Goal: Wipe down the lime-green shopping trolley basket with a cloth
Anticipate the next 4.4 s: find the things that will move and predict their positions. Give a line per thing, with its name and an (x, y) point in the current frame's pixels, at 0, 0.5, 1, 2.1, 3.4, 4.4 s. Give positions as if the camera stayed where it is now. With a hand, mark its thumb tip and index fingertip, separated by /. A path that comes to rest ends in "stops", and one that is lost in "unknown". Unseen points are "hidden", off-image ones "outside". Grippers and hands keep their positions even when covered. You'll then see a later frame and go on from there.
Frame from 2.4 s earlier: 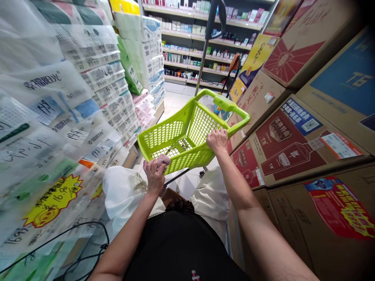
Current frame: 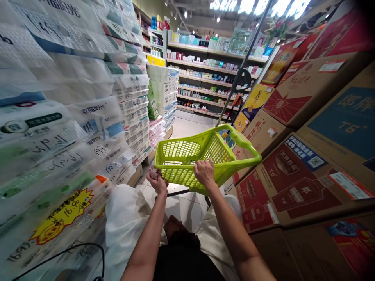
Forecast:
lime-green shopping trolley: (199, 158) (199, 160) (200, 161) (200, 162) (204, 162) (207, 161)
pale pink cloth: hidden (152, 172) (158, 162) (159, 163) (162, 167) (175, 179)
right hand: (196, 165)/(196, 168) (191, 168)/(193, 173) (186, 174)/(187, 180) (189, 178)/(190, 185) (183, 190)/(179, 189) (200, 170)/(190, 172)

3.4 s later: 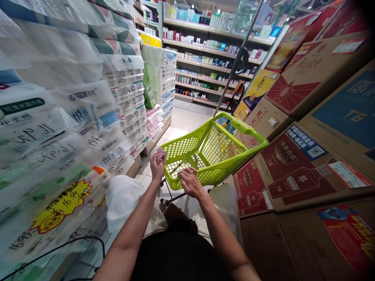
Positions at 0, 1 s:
pale pink cloth: (160, 158) (174, 169)
left hand: (161, 158)/(162, 156) (176, 179)/(182, 172)
right hand: (182, 179)/(177, 179) (199, 160)/(189, 162)

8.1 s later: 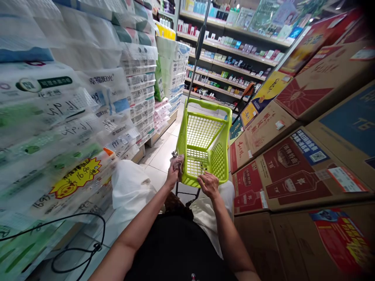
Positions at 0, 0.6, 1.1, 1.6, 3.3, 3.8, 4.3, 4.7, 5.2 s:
lime-green shopping trolley: (203, 145) (195, 144) (192, 144) stops
pale pink cloth: (177, 163) (176, 165) (175, 166) (176, 171) (165, 138) (162, 135) (160, 139) (167, 128) (168, 123)
left hand: (181, 166)/(179, 163) (180, 168)/(177, 164) (177, 164)/(175, 162) (177, 160)/(179, 161) (166, 143)/(165, 140) (166, 141)/(163, 138) (162, 139)/(161, 136) (168, 135)/(168, 131) (168, 131)/(169, 125)
right hand: (198, 178)/(198, 183) (199, 175)/(198, 181) (188, 175)/(186, 180) (198, 175)/(194, 182) (199, 176)/(195, 182) (201, 176)/(198, 183) stops

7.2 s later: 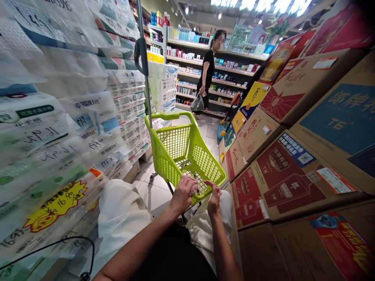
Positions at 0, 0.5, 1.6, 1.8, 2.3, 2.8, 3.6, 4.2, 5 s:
pale pink cloth: (192, 187) (195, 190) (186, 180) (177, 173) (173, 169) (163, 172) (152, 160) (156, 167) (163, 177)
left hand: (192, 195)/(202, 191) (189, 192)/(199, 188) (183, 185)/(187, 179) (178, 182)/(181, 176) (172, 173)/(171, 170) (167, 171)/(165, 171) (158, 165)/(153, 163) unknown

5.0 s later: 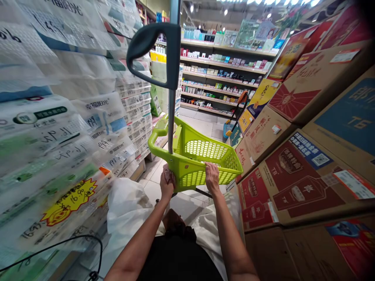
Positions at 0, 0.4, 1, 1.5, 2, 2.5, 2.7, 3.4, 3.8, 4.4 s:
lime-green shopping trolley: (196, 158) (196, 157) (197, 158) (195, 156) (197, 156) (198, 157) (197, 156) (197, 159) (198, 155) (199, 150)
pale pink cloth: (169, 175) (165, 150) (163, 150) (143, 143) (160, 162) (171, 172) (172, 172) (156, 150) (160, 146) (164, 157)
left hand: (171, 172)/(168, 169) (168, 162)/(167, 151) (161, 158)/(167, 147) (151, 152)/(146, 140) (156, 153)/(156, 158) (172, 168)/(170, 167) (172, 170)/(169, 165) (156, 155)/(156, 147) (160, 151)/(161, 146) (168, 161)/(169, 158)
right hand: (208, 167)/(203, 162) (210, 168)/(205, 163) (210, 167)/(205, 163) (209, 167)/(204, 163) (210, 167)/(205, 164) (210, 165)/(204, 163) (194, 163)/(188, 159) (182, 158)/(176, 162) (193, 158)/(186, 163) (204, 159)/(197, 163)

